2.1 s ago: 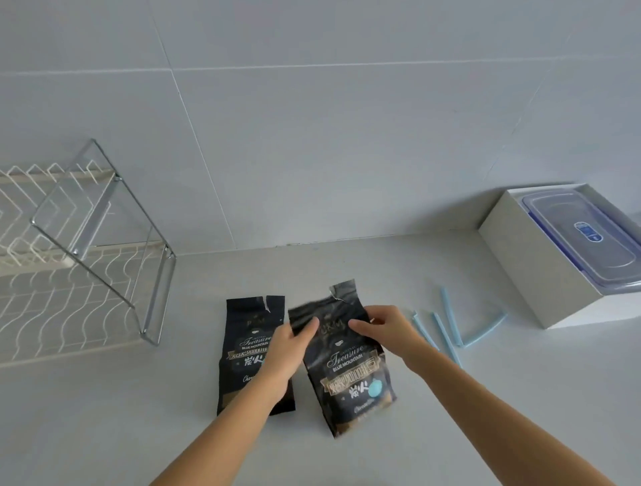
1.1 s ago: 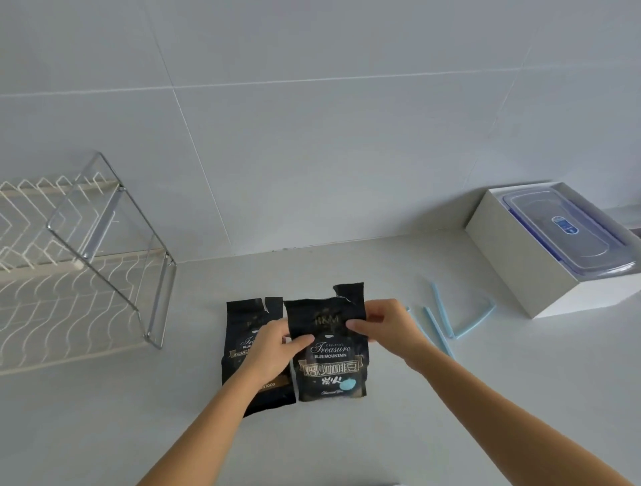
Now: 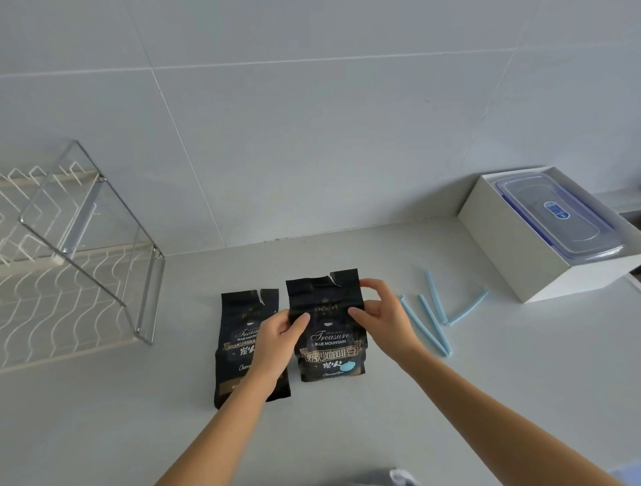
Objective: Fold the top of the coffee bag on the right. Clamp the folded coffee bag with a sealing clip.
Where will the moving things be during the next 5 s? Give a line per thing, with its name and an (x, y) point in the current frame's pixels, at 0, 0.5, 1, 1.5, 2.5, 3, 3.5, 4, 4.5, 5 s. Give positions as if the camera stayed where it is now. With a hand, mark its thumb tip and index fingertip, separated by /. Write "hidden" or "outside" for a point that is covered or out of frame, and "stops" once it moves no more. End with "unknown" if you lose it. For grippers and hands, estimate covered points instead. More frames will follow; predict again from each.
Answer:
black coffee bag: (329, 333) (329, 332) (328, 347) (329, 352) (333, 341) (334, 341) (338, 352) (342, 363) stops
light blue sealing clip: (429, 326) (429, 326) (429, 326) (429, 326) (429, 326) (429, 326) (429, 326) (428, 347) (400, 318) (366, 328)
left hand: (306, 315)/(311, 317) (311, 325)/(307, 301) (309, 329)/(308, 322) (307, 327)/(310, 328) (309, 306)/(310, 319) (321, 311)/(315, 315) (323, 329)/(321, 331) (332, 343)/(324, 339) (337, 344)/(328, 339) (334, 340)/(328, 334)
right hand: (351, 310)/(357, 287) (341, 327)/(348, 290) (342, 331)/(345, 324) (342, 332)/(350, 332) (341, 318)/(345, 315) (338, 304)/(345, 305) (422, 356)/(423, 334) (429, 378)/(430, 362) (422, 347)/(423, 345) (389, 337)/(388, 333)

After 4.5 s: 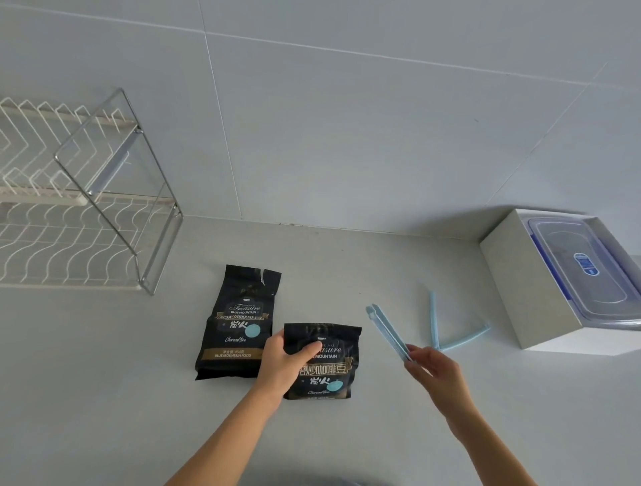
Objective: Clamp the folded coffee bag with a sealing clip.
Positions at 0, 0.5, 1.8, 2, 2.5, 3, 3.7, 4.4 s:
light blue sealing clip: (390, 334) (352, 337) (308, 334) (309, 325) (310, 328) (312, 326) (316, 324) (309, 328)
left hand: (322, 342)/(314, 336) (320, 337)/(315, 331) (319, 337)/(300, 312) (302, 333)/(298, 320) (290, 333)/(287, 319) (292, 331)/(288, 318) (294, 331)/(290, 317) (293, 335)/(294, 328)
right hand: (405, 367)/(407, 365) (374, 350)/(373, 345) (313, 326)/(306, 310) (314, 323)/(310, 314) (314, 328)/(309, 316) (318, 327)/(318, 318) (323, 326)/(320, 316) (306, 326)/(309, 314)

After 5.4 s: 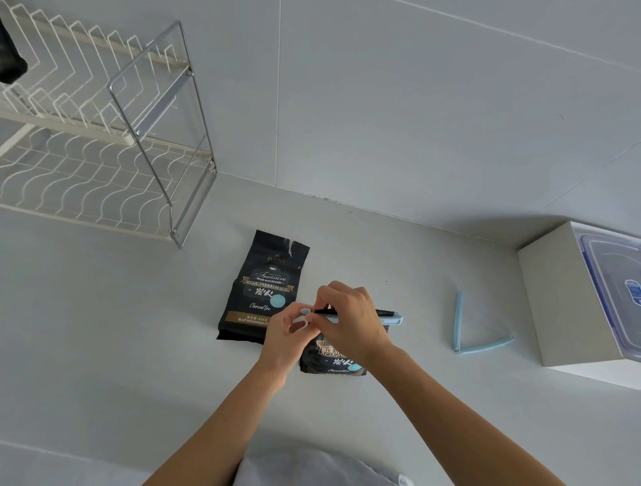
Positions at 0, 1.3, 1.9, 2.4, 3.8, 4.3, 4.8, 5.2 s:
left hand: (320, 322)/(325, 315) (311, 308)/(326, 312) (310, 303)/(320, 309) (312, 306)/(323, 308) (310, 304)/(321, 308) (309, 310)/(313, 304) stops

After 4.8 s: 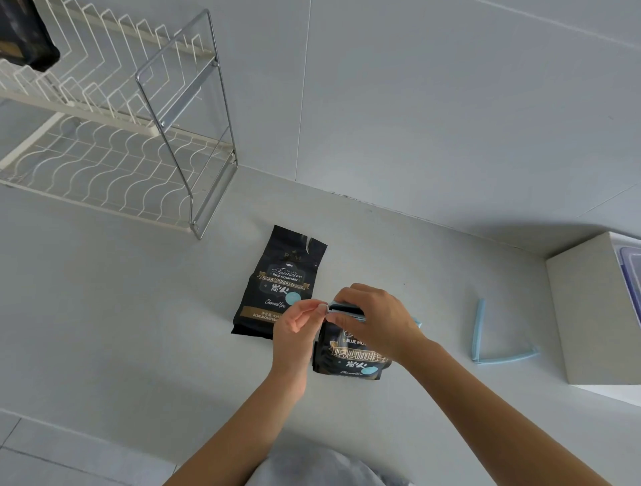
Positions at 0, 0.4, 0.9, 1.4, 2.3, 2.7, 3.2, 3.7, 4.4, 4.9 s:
light blue sealing clip: (372, 317) (370, 317) (371, 319) (372, 317) (369, 314) (370, 314) (369, 313) (371, 313) (369, 315) (358, 320)
left hand: (325, 305)/(328, 304) (324, 310)/(326, 306) (324, 309)/(327, 306) (326, 306)/(332, 301) (326, 300)/(330, 297) (324, 298)/(332, 297) (325, 300)/(332, 304) (325, 298)/(335, 302) (325, 300)/(329, 304) (337, 304)/(343, 299)
right hand: (326, 312)/(333, 307) (323, 316)/(333, 310) (324, 315)/(338, 317) (325, 311)/(338, 309) (323, 307)/(339, 313) (323, 310)/(336, 312) (322, 306)/(336, 310) (323, 306)/(335, 314) (323, 306)/(335, 310) (338, 307)/(337, 308)

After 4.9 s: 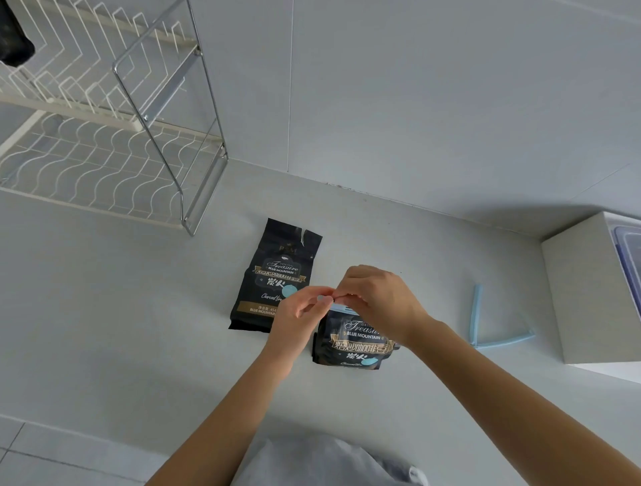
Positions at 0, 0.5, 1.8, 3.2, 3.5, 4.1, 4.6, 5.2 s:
black coffee bag: (353, 339) (360, 339) (370, 341) (356, 335) stops
light blue sealing clip: (355, 311) (368, 312) (359, 309) (348, 306) (344, 313) (348, 313) (350, 310) (349, 316)
left hand: (333, 295)/(339, 290) (365, 296)/(369, 296) (395, 310)/(390, 311) (326, 295)/(334, 290) (326, 300)/(332, 297) (333, 300)/(333, 299) (332, 297)/(335, 295) (325, 297)/(333, 301)
right hand: (334, 298)/(333, 300) (406, 312)/(402, 308) (394, 318)/(397, 313) (348, 291)/(349, 296) (351, 294)/(349, 301) (336, 298)/(341, 302) (341, 293)/(345, 291) (329, 294)/(348, 304)

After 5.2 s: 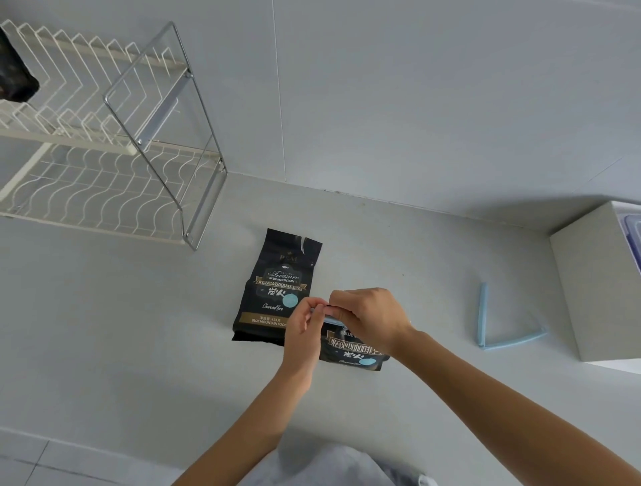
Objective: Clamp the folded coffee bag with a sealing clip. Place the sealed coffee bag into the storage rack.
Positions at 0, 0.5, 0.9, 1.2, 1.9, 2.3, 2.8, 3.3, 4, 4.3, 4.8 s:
black coffee bag: (353, 344) (368, 341) (378, 346) (375, 346) (361, 335) (360, 329) (236, 214) outside outside outside outside
light blue sealing clip: (348, 323) (366, 321) (369, 322) (364, 325) (363, 315) (362, 305) (228, 170) outside outside outside outside
left hand: (323, 305)/(331, 308) (353, 300)/(361, 300) (393, 320)/(387, 319) (387, 317)/(384, 320) (342, 320)/(334, 280) (345, 315)/(314, 278) (233, 203)/(229, 173) outside outside outside (41, 72)/(30, 35)
right hand: (325, 302)/(346, 311) (396, 317)/(391, 311) (399, 329)/(396, 319) (393, 327)/(393, 321) (382, 329)/(394, 289) (367, 332)/(379, 300) (269, 212)/(291, 181) outside (32, 39)/(48, 16) (17, 33)/(64, 14) outside/(17, 6)

